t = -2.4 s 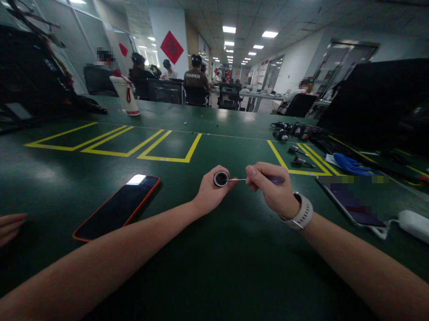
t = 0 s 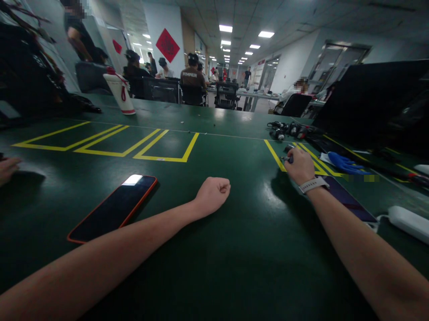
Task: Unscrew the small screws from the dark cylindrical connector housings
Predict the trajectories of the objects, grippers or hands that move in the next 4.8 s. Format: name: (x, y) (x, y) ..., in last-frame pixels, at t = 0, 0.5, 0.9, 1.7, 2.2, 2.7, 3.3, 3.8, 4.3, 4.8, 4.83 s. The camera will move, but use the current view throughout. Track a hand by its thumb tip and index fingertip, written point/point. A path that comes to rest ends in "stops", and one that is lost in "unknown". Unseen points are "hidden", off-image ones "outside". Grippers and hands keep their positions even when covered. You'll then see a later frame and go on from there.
purple-handled screwdriver: hidden hidden hidden (247, 168) (251, 176) (258, 192) (256, 196) (255, 186) (255, 187) (258, 188) (258, 189)
dark cylindrical connector housing: (294, 159) (293, 158) (293, 157) (236, 171) (229, 179) (227, 182) (225, 187) stops
left hand: (229, 188)/(219, 195) (233, 190)/(221, 197) (238, 188)/(220, 195) (238, 186)/(234, 164) (235, 186)/(234, 161) (238, 191)/(232, 182) (235, 191)/(231, 191) stops
right hand: (289, 160)/(286, 157) (289, 158)/(291, 153) (287, 152)/(287, 148) (244, 178)/(240, 174) (242, 185)/(243, 176) (248, 182)/(249, 201) (245, 185)/(248, 204) (253, 171)/(253, 190) (251, 172)/(253, 191) (251, 174)/(252, 195) (250, 175)/(252, 196)

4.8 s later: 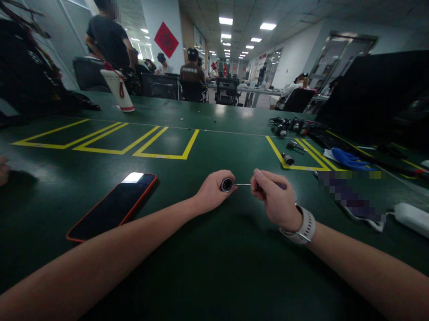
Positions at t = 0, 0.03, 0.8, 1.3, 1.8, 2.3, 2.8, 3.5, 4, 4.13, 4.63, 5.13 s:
purple-handled screwdriver: (261, 185) (261, 186) (257, 188) (255, 186) (258, 193) (251, 201) (252, 199) (253, 201) (254, 192) (249, 185) (249, 184) (319, 145)
dark cylindrical connector housing: (227, 185) (227, 185) (226, 183) (223, 180) (224, 182) (220, 178) (224, 183) (220, 178) (222, 180) (225, 183) (234, 184) (308, 147)
left hand: (237, 188)/(232, 188) (237, 188)/(232, 188) (238, 187)/(231, 186) (239, 185)/(230, 184) (233, 184)/(229, 186) (236, 180)/(227, 182) (233, 183)/(227, 186) (236, 181)/(227, 183) (239, 184)/(229, 185) (239, 190)/(233, 184) (236, 196)/(241, 169) (234, 187)/(235, 163)
right hand: (254, 171)/(254, 192) (253, 172)/(254, 194) (253, 174)/(251, 193) (255, 173)/(251, 191) (248, 183)/(248, 203) (243, 197)/(243, 211) (242, 193)/(246, 210) (243, 197)/(245, 213) (242, 195)/(245, 200) (236, 196)/(239, 190) (240, 193)/(240, 188) (303, 150)/(310, 144)

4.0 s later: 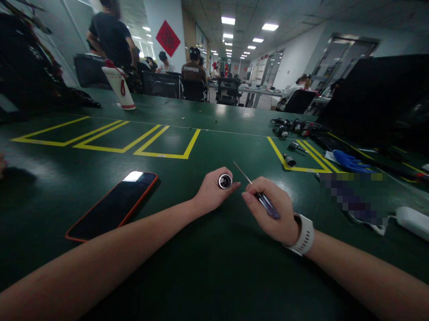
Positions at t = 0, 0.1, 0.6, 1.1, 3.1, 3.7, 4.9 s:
purple-handled screwdriver: (258, 193) (252, 186) (252, 185) (322, 147) hidden (244, 175) (265, 189)
dark cylindrical connector housing: (225, 181) (228, 184) (238, 185) (312, 148) (300, 162) stops
dark cylindrical connector housing: (296, 146) (296, 146) (296, 146) (296, 146) (302, 132) (224, 178) (228, 183)
left hand: (241, 185)/(231, 185) (241, 191)/(235, 185) (238, 197)/(244, 170) (236, 188)/(237, 164) (238, 188)/(241, 178) (243, 185)/(239, 163) (237, 187)/(233, 185)
right hand: (246, 196)/(248, 201) (238, 198)/(242, 191) (242, 194)/(243, 189) (306, 152)/(313, 146) (300, 128)/(303, 124) (240, 186)/(235, 183) (251, 183)/(252, 196)

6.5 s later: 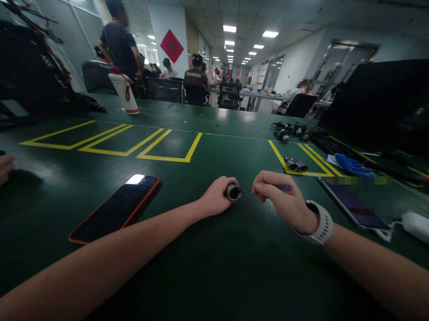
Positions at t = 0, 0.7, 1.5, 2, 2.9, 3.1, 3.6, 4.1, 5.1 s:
purple-handled screwdriver: (267, 190) (264, 193) (264, 193) (264, 194) (265, 185) (265, 184) (265, 187) (266, 185) (260, 197)
right hand: (256, 185)/(258, 198) (252, 186)/(250, 199) (253, 186)/(251, 199) (252, 186)/(252, 200) (254, 175)/(256, 193) (256, 173)/(257, 189) (253, 178)/(256, 195) (258, 175)/(257, 191) (251, 190)/(250, 206)

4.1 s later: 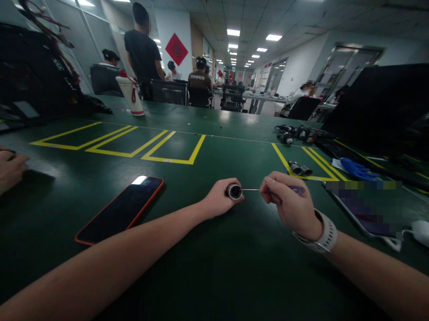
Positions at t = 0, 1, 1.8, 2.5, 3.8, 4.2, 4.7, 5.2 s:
purple-handled screwdriver: (273, 190) (268, 203) (267, 204) (260, 216) (265, 219) (260, 219) (264, 222) (247, 196)
dark cylindrical connector housing: (234, 191) (232, 190) (231, 189) (230, 187) (227, 184) (227, 184) (226, 184) (234, 194)
left hand: (246, 200)/(241, 195) (240, 196)/(238, 194) (239, 195)/(237, 193) (242, 194)/(236, 192) (243, 190)/(234, 189) (243, 190)/(235, 189) (243, 189)/(234, 189) (238, 200)/(243, 193)
right hand: (265, 180)/(263, 196) (259, 196)/(258, 212) (258, 199)/(257, 213) (250, 215)/(248, 222) (254, 217)/(252, 224) (247, 216)/(244, 220) (253, 219)/(248, 223) (240, 205)/(234, 196)

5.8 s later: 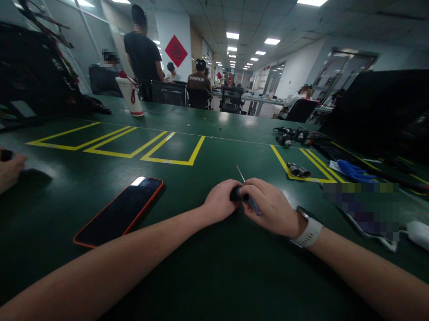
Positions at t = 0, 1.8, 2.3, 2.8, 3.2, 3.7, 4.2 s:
purple-handled screwdriver: (249, 193) hidden hidden (323, 157) (271, 180) (252, 193) (252, 195)
dark cylindrical connector housing: (304, 172) (304, 172) (304, 172) (309, 165) (253, 193) (236, 196) (232, 196)
dark cylindrical connector housing: (238, 193) (315, 175) (313, 170) (315, 174) stops
left hand: (240, 201)/(244, 191) (239, 196)/(243, 196) (240, 197)/(244, 197) (240, 196)/(244, 196) (245, 189)/(246, 180) (238, 202)/(239, 183) (232, 202)/(238, 186)
right hand: (246, 204)/(240, 196) (317, 167)/(318, 168) (301, 174)/(304, 169) (307, 166)/(314, 161) (251, 191)/(259, 183) (238, 205)/(241, 196) (241, 207)/(240, 197)

